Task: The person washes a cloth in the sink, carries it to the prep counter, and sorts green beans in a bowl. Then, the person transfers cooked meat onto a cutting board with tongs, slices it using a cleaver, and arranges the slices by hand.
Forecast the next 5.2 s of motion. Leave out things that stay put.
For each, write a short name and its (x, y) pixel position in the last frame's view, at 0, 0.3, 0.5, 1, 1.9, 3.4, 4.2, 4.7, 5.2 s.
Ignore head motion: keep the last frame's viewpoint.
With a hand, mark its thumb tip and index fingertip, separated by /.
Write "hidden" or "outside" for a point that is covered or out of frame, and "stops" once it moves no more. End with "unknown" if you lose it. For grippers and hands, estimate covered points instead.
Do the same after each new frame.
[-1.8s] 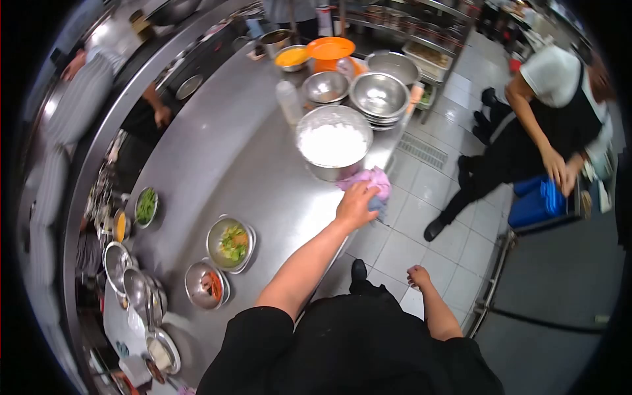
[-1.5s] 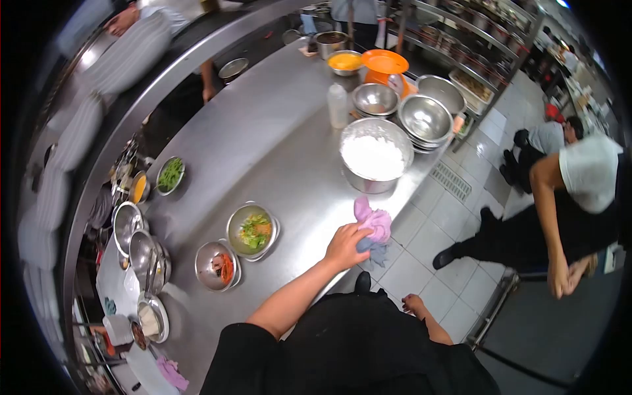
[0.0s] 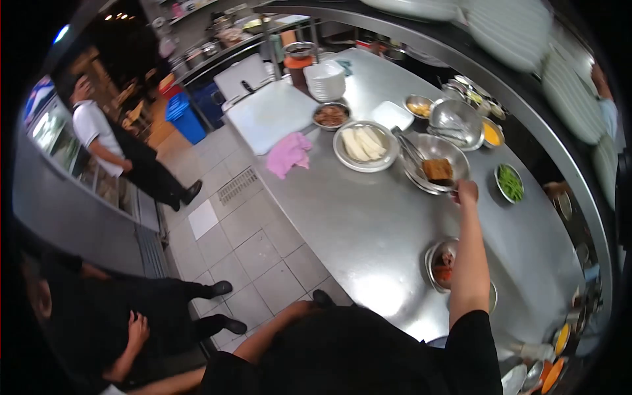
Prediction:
large steel mixing bowl: (436, 162) (442, 152) (425, 143) (307, 177) (268, 109) (357, 136) (400, 135) stops
metal tongs: (410, 149) (416, 136) (393, 124) (280, 171) (221, 108) (342, 143) (416, 147) stops
golden fried pork belly: (437, 171) (445, 160) (431, 150) (330, 192) (281, 129) (266, 105) stops
left hand: (321, 307)/(316, 306) (305, 312)/(303, 310) (286, 305)/(280, 306) (255, 205)/(255, 209) (212, 104)/(210, 100) (248, 133)/(257, 126) (234, 122)/(234, 122) (241, 98)/(242, 97) (239, 109)/(240, 107)
right hand: (457, 176)/(457, 182) (466, 170)/(463, 174) (452, 168)/(451, 168) (334, 189)/(335, 191) (283, 105)/(288, 108) (351, 169)/(358, 174) (352, 159)/(353, 163) (306, 158)/(307, 163) (307, 158)/(307, 162)

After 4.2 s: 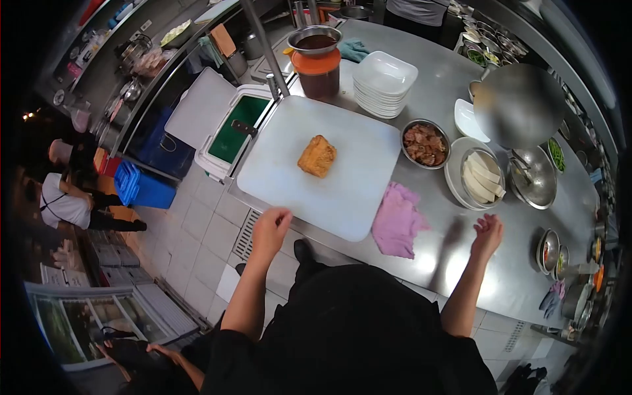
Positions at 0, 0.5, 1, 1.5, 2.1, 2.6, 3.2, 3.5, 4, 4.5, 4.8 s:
square white bowl: (386, 74) (386, 74) (386, 74) (386, 74) (386, 74) (387, 74) (339, 139) (339, 173) (375, 216) (419, 187) (426, 203)
pink cloth: (398, 220) (398, 220) (398, 220) (398, 220) (398, 220) (398, 220) (398, 220) (398, 220) (398, 220) (433, 206) (407, 174)
left hand: (291, 214)/(288, 212) (255, 155)/(255, 153) (282, 187)/(284, 183) (212, 173)/(204, 172) (206, 160)/(207, 145) (204, 170)/(205, 165) (284, 123)/(285, 124) (310, 143)/(297, 147) (261, 132)/(258, 143) (241, 220)/(245, 223) (234, 228)/(228, 234)
right hand: (498, 214)/(492, 213) (442, 226)/(439, 229) (443, 226)/(440, 228) (443, 230)/(441, 231) (395, 162)/(399, 161) (404, 86)/(409, 94) (367, 159)/(372, 169) (364, 199)/(367, 210) (388, 241)/(391, 243) (415, 210)/(417, 202) (424, 225)/(428, 217)

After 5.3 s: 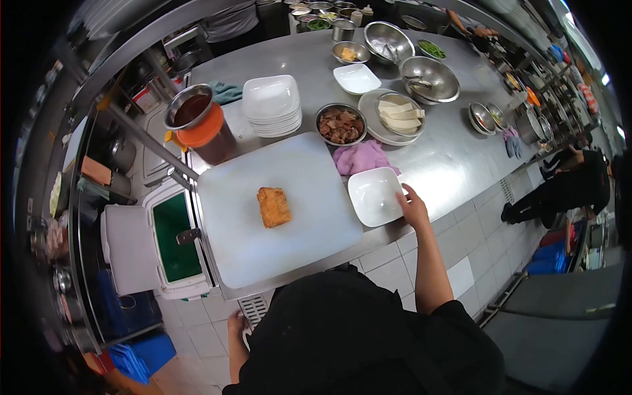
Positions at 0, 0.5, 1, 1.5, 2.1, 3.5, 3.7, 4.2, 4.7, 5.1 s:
golden fried pork belly: (274, 206) (274, 206) (274, 206) (274, 206) (274, 206) (262, 205) (262, 217) (264, 214) (263, 215) (267, 218)
steel cleaver: (181, 179) (181, 179) (177, 174) (160, 201) (264, 207) (321, 200) (320, 200) (316, 201) (268, 207) (252, 200)
left hand: (246, 313)/(243, 310) (181, 278)/(184, 276) (183, 176)/(176, 171) (150, 204)/(146, 201) (271, 287)/(252, 268) (262, 218)/(254, 187) (240, 222)/(247, 188) (250, 216)/(241, 199) stops
right hand: (400, 194)/(403, 185) (373, 205)/(370, 186) (315, 223)/(310, 219) (315, 222)/(309, 219) (261, 235)/(250, 234) (339, 240)/(345, 223) (340, 240)/(346, 222) (335, 235)/(344, 226) (297, 230)/(312, 223) (271, 213)/(284, 205)

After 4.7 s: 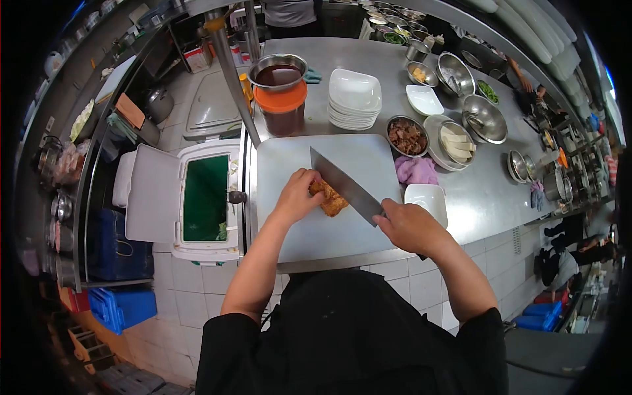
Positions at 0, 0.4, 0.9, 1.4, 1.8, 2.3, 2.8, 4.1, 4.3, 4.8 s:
steel cleaver: (350, 189) (330, 177) (335, 187) (325, 188) (325, 190) (322, 180) (328, 177) (344, 197) (339, 200) (306, 176)
left hand: (318, 191)/(316, 178) (318, 192)/(316, 179) (319, 193)/(315, 180) (330, 103)/(329, 89) (340, 146)/(337, 130) (319, 199)/(312, 188) (313, 203)/(306, 193) (315, 199)/(311, 189) stops
right hand: (379, 215)/(391, 212) (354, 194)/(364, 191) (359, 206)/(366, 208) (341, 211)/(348, 209) (341, 210)/(348, 207) (348, 208)/(352, 204) (352, 208)/(359, 208) (375, 226)/(384, 227) (371, 227)/(382, 227) (331, 196)/(341, 193)

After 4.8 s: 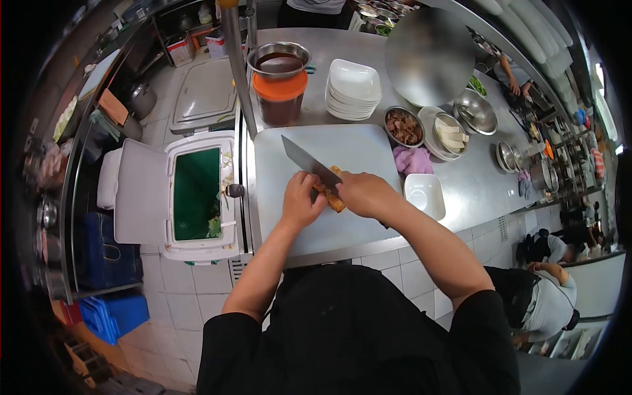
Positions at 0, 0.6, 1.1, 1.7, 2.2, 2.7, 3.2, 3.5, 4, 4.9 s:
golden fried pork belly: (332, 192) (334, 188) (336, 190) (329, 197) (330, 193) (328, 198) (329, 201) (335, 199) (337, 198) (342, 200)
steel cleaver: (313, 166) (342, 187) (321, 174) (328, 162) (316, 169) (347, 176) (358, 181) (385, 181) (391, 189) (384, 180)
left hand: (320, 191)/(316, 179) (320, 191)/(317, 179) (321, 191)/(314, 178) (317, 193)/(309, 182) (310, 197)/(308, 186) (306, 195)/(305, 189) (307, 196)/(308, 190) (329, 176)/(321, 167) (324, 200)/(314, 184) (342, 181)/(330, 172)
right hand: (341, 185)/(349, 183) (369, 205)/(376, 204) (346, 198)/(353, 198) (353, 189)/(359, 186) (339, 195)/(347, 195) (378, 214)/(386, 217) (387, 217)/(394, 218) (401, 213)/(406, 218) (405, 222)/(411, 224) (412, 201)/(415, 194)

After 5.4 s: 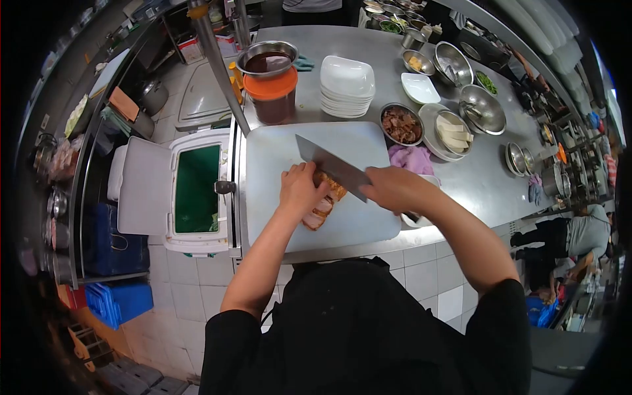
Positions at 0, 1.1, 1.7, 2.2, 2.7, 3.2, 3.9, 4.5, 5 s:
golden fried pork belly: (324, 199) (324, 198) (318, 198) (318, 198) (330, 195) (311, 195) stops
steel cleaver: (335, 169) (319, 163) (341, 164) (354, 174) (391, 177) (397, 170) (365, 164) (375, 148) (373, 164)
left hand: (323, 181)/(314, 169) (323, 177)/(314, 165) (296, 178)/(292, 185) (291, 173)/(282, 193) (355, 154)/(337, 158) (381, 196)/(370, 178) (358, 205)/(349, 188) (359, 205)/(350, 190) (358, 204)/(357, 179)
right hand: (366, 184)/(374, 183) (345, 184)/(353, 182) (368, 193)/(372, 192) (379, 198)/(387, 198) (407, 214)/(412, 213) (414, 208)/(420, 207) (386, 195)/(392, 191) (397, 191)/(402, 185) (394, 197)/(399, 197)

